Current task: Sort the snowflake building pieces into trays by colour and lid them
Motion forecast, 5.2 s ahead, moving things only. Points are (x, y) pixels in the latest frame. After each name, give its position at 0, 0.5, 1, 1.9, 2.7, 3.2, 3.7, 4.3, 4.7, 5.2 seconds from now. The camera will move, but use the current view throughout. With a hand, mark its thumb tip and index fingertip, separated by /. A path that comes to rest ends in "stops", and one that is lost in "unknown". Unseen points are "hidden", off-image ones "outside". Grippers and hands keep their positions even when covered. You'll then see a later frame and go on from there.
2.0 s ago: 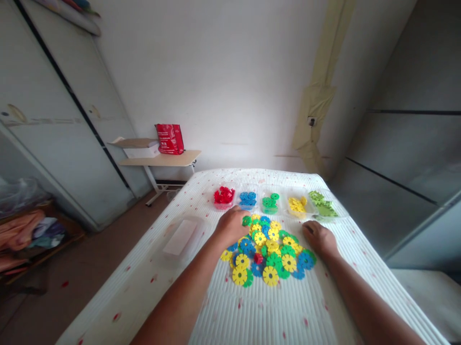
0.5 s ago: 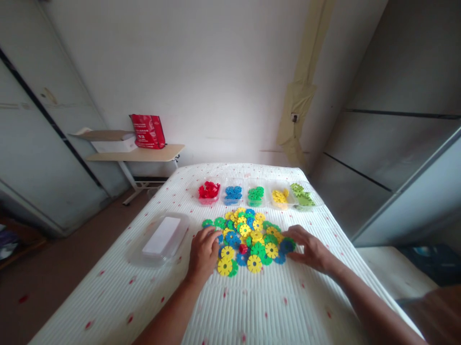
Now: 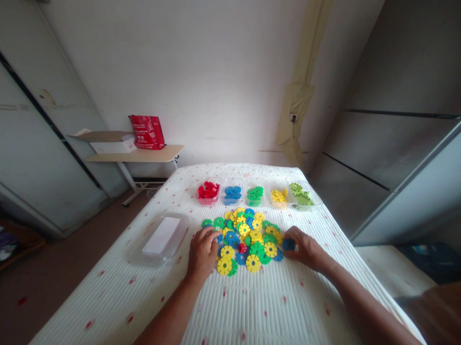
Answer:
bunch of blue snowflake pieces: (288, 244) (278, 253) (286, 255) (275, 247) (269, 248) (253, 253) (244, 203) (229, 194) hidden hidden
left hand: (214, 239)/(220, 234) (214, 240)/(220, 237) (215, 240)/(221, 237) (214, 241)/(220, 238) (214, 241)/(220, 238) (214, 241)/(220, 239) (212, 240)/(219, 237) (208, 239)/(214, 233) (205, 240)/(209, 231) (208, 237)/(214, 230)
right hand: (289, 250)/(286, 243) (278, 258)/(274, 252) (289, 260)/(285, 254) (278, 247)/(269, 240) (269, 252)/(261, 241) (258, 258)/(254, 254) (241, 208)/(243, 202) (273, 207)/(273, 208) (291, 214)/(289, 215) (290, 215)/(289, 216)

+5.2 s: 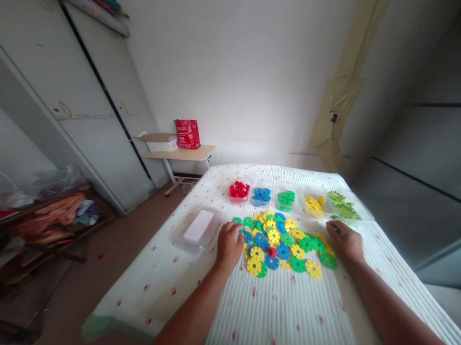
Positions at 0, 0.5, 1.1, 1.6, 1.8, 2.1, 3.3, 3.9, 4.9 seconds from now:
bunch of green snowflake pieces: (237, 221) (240, 223) (243, 225) (244, 224) (248, 217) (250, 222) (289, 197) hidden hidden
bunch of yellow snowflake pieces: hidden hidden hidden hidden hidden hidden hidden (325, 239) (337, 235)
left hand: (239, 234)/(244, 228) (239, 226)/(242, 225) (240, 230)/(241, 228) (239, 229)/(242, 226) (243, 222)/(247, 217) (246, 225)/(251, 222) (260, 231)/(266, 228) (242, 240)/(248, 236) (241, 240)/(246, 238)
right hand: (328, 226)/(326, 227) (328, 226)/(326, 228) (327, 226)/(324, 228) (327, 227)/(324, 228) (327, 227)/(324, 229) (327, 227)/(323, 228) (327, 227)/(323, 228) (331, 238)/(322, 233) (330, 236)/(336, 235)

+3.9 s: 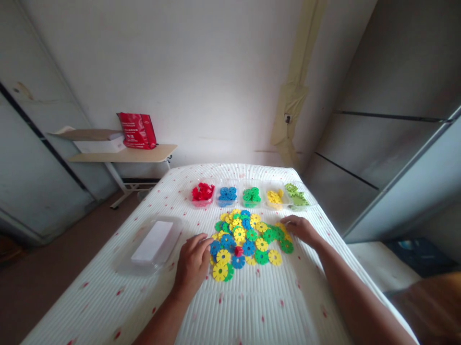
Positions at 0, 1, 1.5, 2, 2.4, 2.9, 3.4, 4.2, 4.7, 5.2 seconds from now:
bunch of yellow snowflake pieces: (284, 228) (292, 223) (284, 241) (281, 241) (284, 234) (283, 234) (285, 225) (283, 227) (286, 219) (274, 197)
right hand: (288, 226)/(281, 223) (287, 224)/(292, 222) (283, 247)/(285, 238) (283, 247)/(285, 239) (288, 238)/(288, 236) (285, 239)/(280, 231) (287, 227)/(286, 221) (284, 233)/(283, 226) (286, 222)/(285, 217) (276, 220)/(270, 218)

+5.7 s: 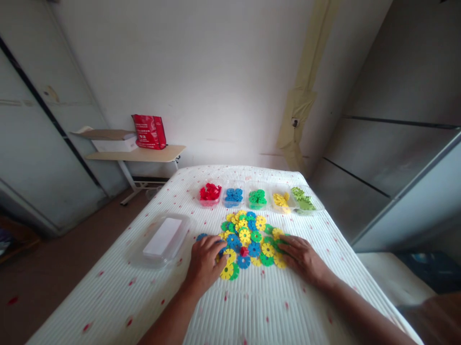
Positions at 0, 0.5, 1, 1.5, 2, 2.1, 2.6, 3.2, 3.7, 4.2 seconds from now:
small red building piece: (244, 251) (244, 251) (244, 253) (244, 262) (243, 272) stops
left hand: (225, 254)/(228, 245) (232, 264)/(235, 242) (232, 262)/(236, 242) (216, 248)/(221, 236) (213, 248)/(217, 232) (213, 248)/(218, 233) (215, 247)/(225, 236) (232, 227)/(237, 219) (225, 235)/(232, 228) (224, 234)/(232, 229)
right hand: (283, 256)/(275, 246) (282, 265)/(274, 242) (247, 260)/(240, 237) (233, 250)/(228, 231) (228, 243)/(224, 225) (230, 240)/(227, 224) (253, 253)/(247, 238) (251, 246)/(246, 231) (275, 225)/(270, 224) (280, 224)/(277, 223)

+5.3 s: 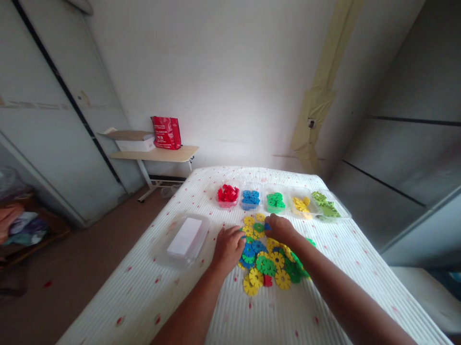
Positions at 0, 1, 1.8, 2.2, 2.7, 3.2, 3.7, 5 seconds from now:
pair of blue snowflake pieces: (267, 227) (258, 217) (252, 197) hidden hidden hidden hidden hidden
right hand: (268, 232)/(268, 225) (258, 222)/(256, 216) (323, 226)/(321, 229) (320, 228)/(317, 230) (320, 241)/(309, 234) (314, 250)/(302, 240) (312, 244)/(309, 237) (306, 246)/(303, 240)

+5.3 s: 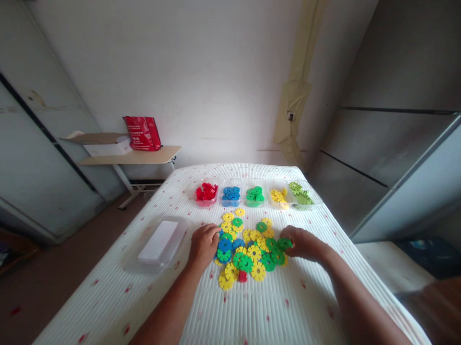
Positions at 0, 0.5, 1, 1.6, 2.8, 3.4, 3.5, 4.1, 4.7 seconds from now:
small stack of green snowflake pieces: (285, 243) (276, 225) (254, 194) hidden hidden hidden hidden hidden hidden
small stack of yellow snowflake pieces: hidden hidden (266, 223) (266, 223) (270, 227) (273, 223) (264, 225) (250, 233) (278, 193)
right hand: (289, 249)/(282, 241) (279, 230)/(276, 224) (266, 201)/(266, 198) (279, 218)/(278, 222) (272, 232)/(274, 226) (272, 227)/(272, 221) (265, 230)/(264, 223) (251, 239)/(252, 228) (277, 192)/(283, 187)

